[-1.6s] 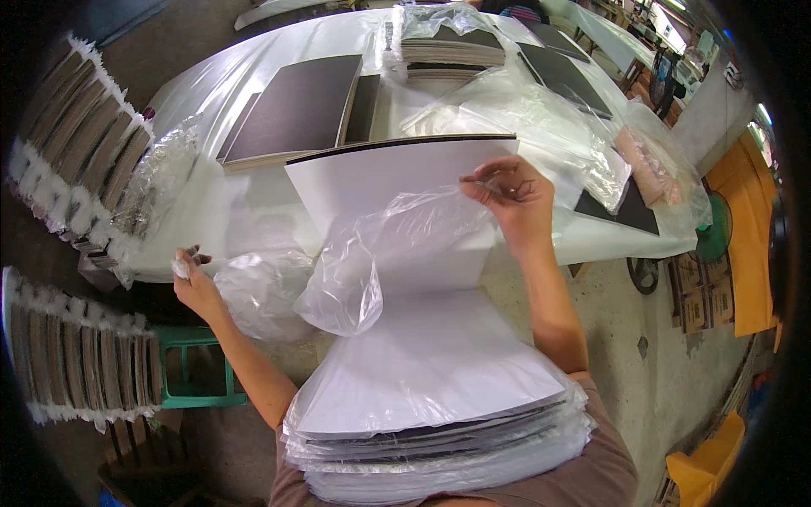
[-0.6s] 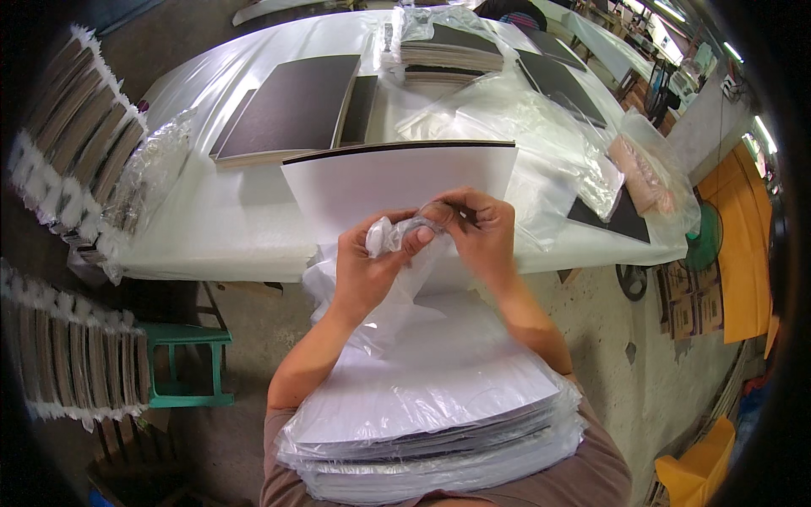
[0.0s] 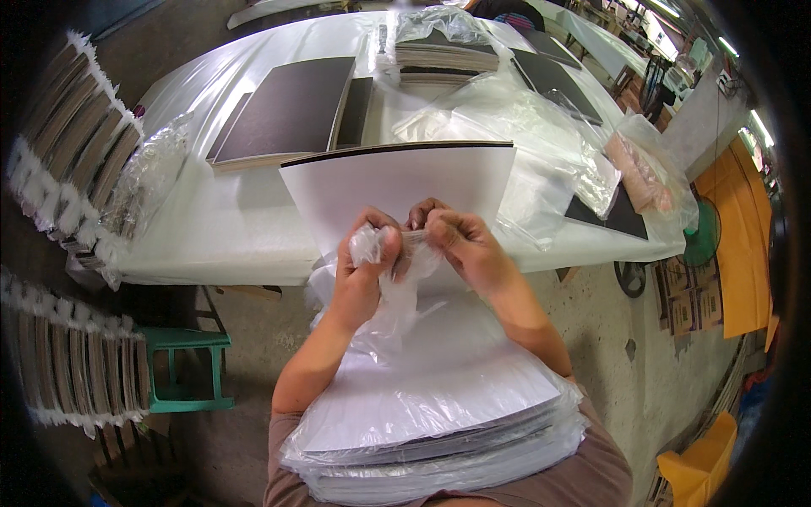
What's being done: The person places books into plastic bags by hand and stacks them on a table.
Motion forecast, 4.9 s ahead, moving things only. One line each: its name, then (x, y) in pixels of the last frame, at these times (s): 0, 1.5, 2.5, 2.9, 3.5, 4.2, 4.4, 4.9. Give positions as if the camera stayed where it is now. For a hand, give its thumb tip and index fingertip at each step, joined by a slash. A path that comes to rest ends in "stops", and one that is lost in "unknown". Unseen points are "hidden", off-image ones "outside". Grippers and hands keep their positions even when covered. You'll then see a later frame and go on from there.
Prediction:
bunch of clear plastic bags: (361, 264) (282, 297) (298, 277) (320, 319) (324, 311) (252, 304) (320, 281) (321, 248)
black and white board: (398, 213) (398, 213) (407, 231) (420, 269) (434, 363) (419, 372) stops
clear plastic bag: (395, 292) (396, 256) (404, 228) (417, 263) (435, 368) (420, 379) stops
left hand: (395, 247)/(396, 234) (281, 290)/(278, 261) (296, 238)/(291, 222) (341, 258)/(348, 249) (336, 313)/(335, 308) (247, 249)/(268, 242) (274, 218)/(315, 173) (341, 219)/(355, 223)
right hand: (442, 221)/(433, 243) (545, 253)/(491, 251) (535, 188)/(535, 173) (541, 242)/(522, 208) (473, 294)/(469, 284) (463, 266)/(445, 220) (338, 292)/(327, 184) (375, 211)/(376, 202)

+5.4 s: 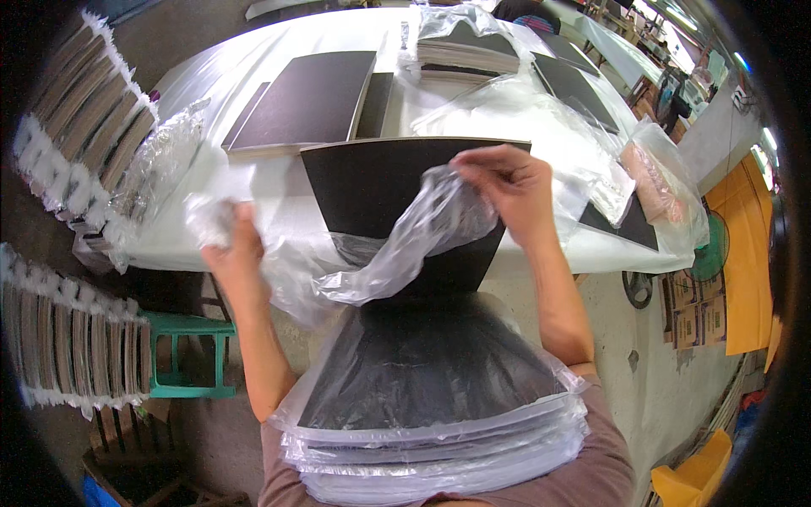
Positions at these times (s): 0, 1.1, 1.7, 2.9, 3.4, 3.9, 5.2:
bunch of clear plastic bags: (260, 253) (362, 257) (315, 289) (328, 275) (302, 254) (277, 257) (264, 303)
black and white board: (416, 213) (416, 213) (416, 213) (416, 213) (433, 215) (436, 250) (428, 384)
clear plastic bag: (412, 238) (422, 258) (426, 290) (427, 229) (440, 215) (438, 269) (429, 390)
left hand: (244, 204)/(250, 213) (393, 249)/(390, 227) (341, 308)/(349, 273) (301, 229)/(290, 182) (322, 231)/(309, 192) (313, 256)/(313, 238) (227, 257)/(214, 240)
right hand: (465, 167)/(465, 157) (468, 182)/(462, 177) (498, 367)/(441, 350) (513, 247)/(507, 229) (518, 193)/(536, 156) (553, 260)/(550, 231) (507, 310)/(507, 290)

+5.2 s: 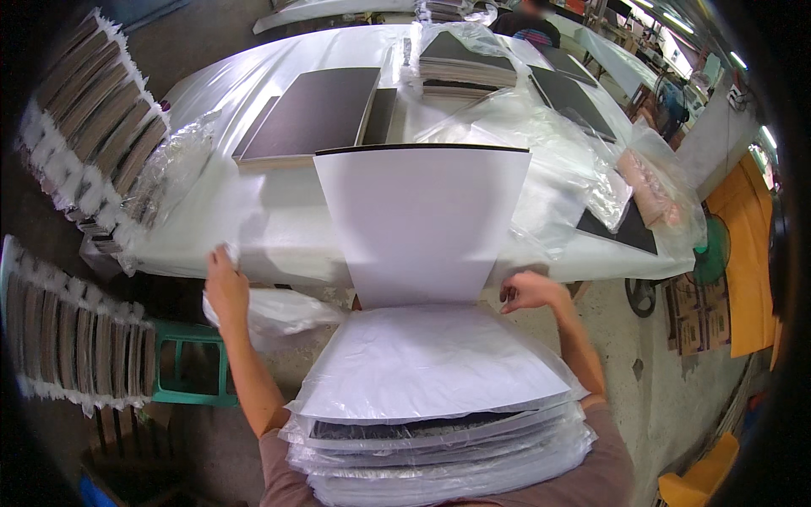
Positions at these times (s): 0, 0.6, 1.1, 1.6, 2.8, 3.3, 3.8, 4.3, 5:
bunch of clear plastic bags: (269, 311) (387, 256) (392, 261) (373, 265) (369, 260) (367, 306) (261, 317) (263, 334) (314, 300)
clear plastic bag: hidden hidden hidden (398, 256) (405, 256) (425, 275) (356, 300) (337, 327) (417, 245)
left hand: (234, 266)/(221, 249) (395, 231)/(392, 212) (399, 238)/(394, 212) (371, 227)/(372, 226) (395, 218)/(395, 223) (408, 335)/(407, 301) (256, 323)/(281, 255) (306, 301)/(323, 252) (308, 270)/(294, 235)
right hand: (504, 314)/(504, 296) (402, 218)/(409, 213) (416, 200)/(408, 174) (411, 205)/(424, 151) (443, 206)/(439, 232) (465, 194)/(458, 213) (488, 236)/(458, 231) (467, 358)/(433, 353) (521, 246)/(510, 216)

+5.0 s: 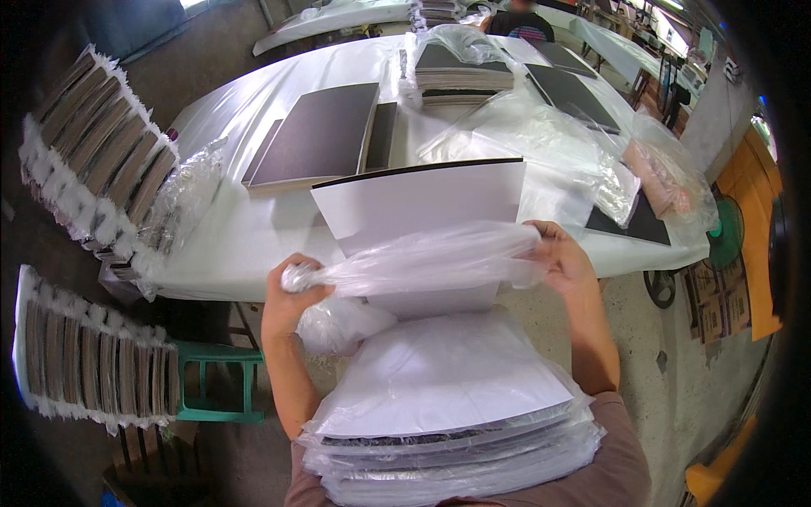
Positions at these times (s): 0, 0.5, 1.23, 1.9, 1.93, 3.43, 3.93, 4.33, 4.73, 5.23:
bunch of clear plastic bags: (329, 317) (329, 290) (325, 325) (352, 320) (352, 318) (336, 283) (373, 269) (375, 254) (378, 261) (367, 257)
black and white board: (424, 234) (429, 243) (441, 291) (448, 382) (448, 381) (438, 380) stops
clear plastic bag: (424, 260) (426, 213) (441, 283) (448, 387) (448, 387) (438, 386) stops
clear plastic bag: hidden hidden hidden hidden hidden (395, 279) (406, 310) (422, 302) (428, 297) (417, 294)
left hand: (321, 289)/(307, 256) (308, 239)/(307, 210) (348, 286)/(345, 260) (359, 315)/(363, 312) (357, 312)/(360, 311) (327, 243)/(333, 225) (436, 249)/(425, 219) (425, 239)/(414, 222) (428, 244)/(421, 229) (418, 233)/(412, 234)
right hand: (529, 254)/(517, 224) (533, 180)/(537, 164) (563, 274)/(556, 231) (489, 313)/(488, 307) (492, 313)/(491, 306) (426, 220)/(425, 192) (431, 222)/(429, 217) (440, 216)/(448, 185) (436, 222)/(441, 201) (435, 222)/(439, 216)

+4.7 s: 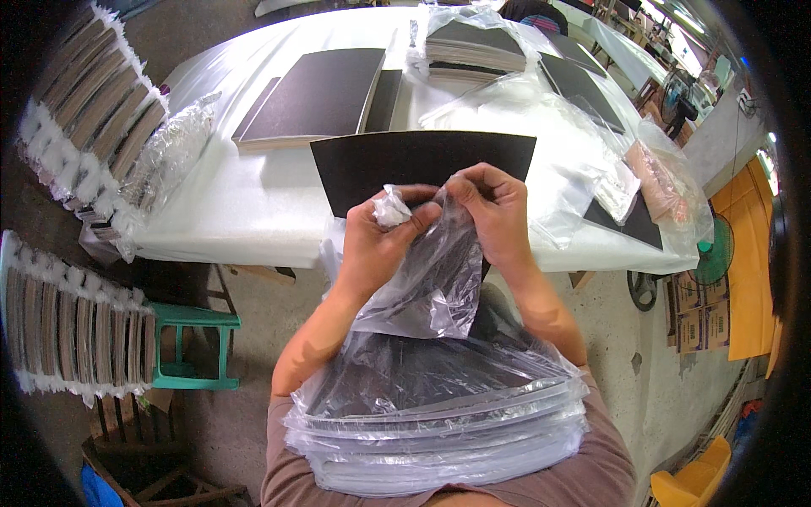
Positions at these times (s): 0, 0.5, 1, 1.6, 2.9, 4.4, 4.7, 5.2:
bunch of clear plastic bags: (378, 226) (367, 220) (364, 220) (290, 254) (316, 254) (342, 285) (311, 293) (388, 244)
black and white board: (423, 200) (423, 200) (423, 200) (423, 200) (438, 202) (431, 346) (437, 354) (437, 354)
clear plastic bag: (428, 269) (424, 263) (465, 217) (456, 237) (475, 171) (431, 352) (437, 360) (437, 360)
left hand: (434, 213)/(427, 196) (426, 200)/(417, 201) (389, 196)/(392, 202) (286, 246)/(309, 203) (310, 203)/(311, 146) (351, 294)/(346, 282) (299, 244)/(314, 226) (409, 242)/(401, 189)
right hand: (445, 191)/(451, 170) (443, 191)/(446, 185) (469, 240)/(436, 212) (571, 294)/(493, 265) (512, 192)/(536, 132) (482, 292)/(483, 284) (505, 300)/(501, 292) (404, 210)/(407, 209)

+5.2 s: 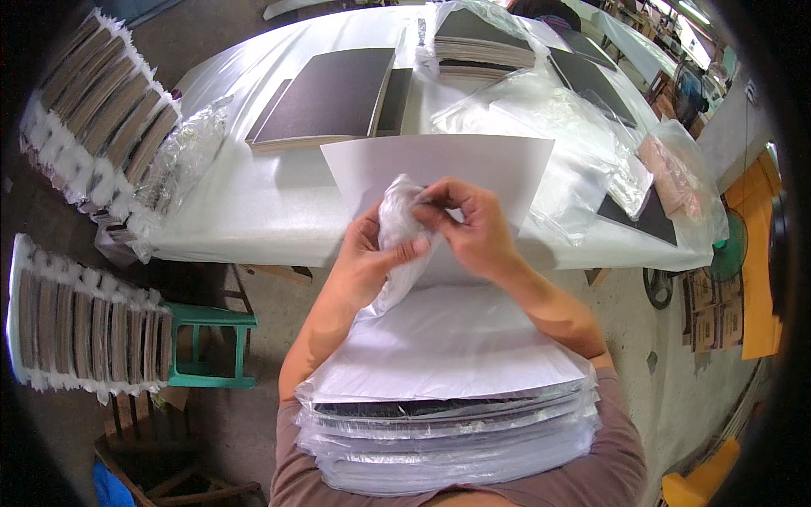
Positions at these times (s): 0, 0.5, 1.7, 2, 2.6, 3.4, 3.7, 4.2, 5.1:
bunch of clear plastic bags: (399, 241) (405, 248) (281, 268) (377, 244) (383, 253) (389, 249) (389, 249) (388, 251) (386, 280)
clear plastic bag: hidden hidden (435, 242) (448, 254) (462, 264) (459, 256) (459, 259) (458, 262) (485, 262)
left hand: (420, 239)/(412, 186) (424, 225)/(420, 202) (409, 208)/(377, 159) (453, 221)/(435, 185) (457, 235)/(407, 164) (447, 236)/(429, 195) (446, 234)/(429, 195) (447, 238)/(434, 201) (427, 339)/(445, 285)
right hand: (415, 208)/(419, 206) (439, 200)/(431, 176) (479, 195)/(484, 179) (477, 212)/(492, 170) (475, 216)/(494, 141) (468, 215)/(482, 161) (465, 225)/(480, 168) (461, 224)/(466, 187) (543, 153)/(524, 159)

